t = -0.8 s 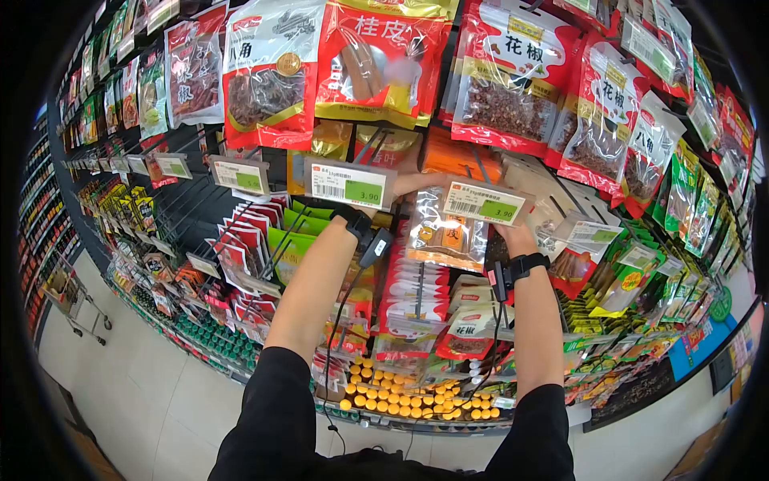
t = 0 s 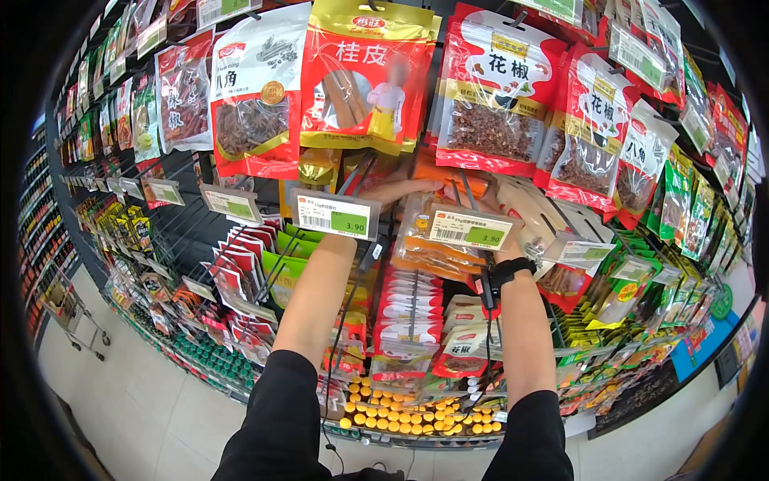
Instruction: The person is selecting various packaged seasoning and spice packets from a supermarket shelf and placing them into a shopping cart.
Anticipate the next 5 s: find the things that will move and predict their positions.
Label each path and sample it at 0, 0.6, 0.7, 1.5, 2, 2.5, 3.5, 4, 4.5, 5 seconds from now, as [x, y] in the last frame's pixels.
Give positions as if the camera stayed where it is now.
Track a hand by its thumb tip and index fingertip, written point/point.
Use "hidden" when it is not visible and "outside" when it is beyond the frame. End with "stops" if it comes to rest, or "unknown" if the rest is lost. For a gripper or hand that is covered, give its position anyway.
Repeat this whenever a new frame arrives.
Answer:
bunch of orange cinnamon packets: [445, 233] [442, 232] [440, 232] [429, 237] [436, 238] [433, 242] [436, 241] [437, 244] [438, 251] [443, 273]
left hand: [435, 183]/[435, 175] [435, 190]/[439, 169] [434, 187]/[436, 171] [442, 193]/[427, 176] [441, 193]/[446, 191] [446, 196]/[446, 188] [442, 194]/[441, 175] [431, 193]/[425, 180] [437, 203]/[441, 191] [440, 225]/[441, 205]
right hand: [472, 211]/[470, 205] [470, 209]/[468, 204] [469, 208]/[467, 202] [453, 199]/[454, 192] [468, 218]/[469, 211] [464, 209]/[465, 203] [461, 204]/[466, 195] [469, 205]/[468, 197] [464, 216]/[469, 205] [466, 234]/[473, 217]

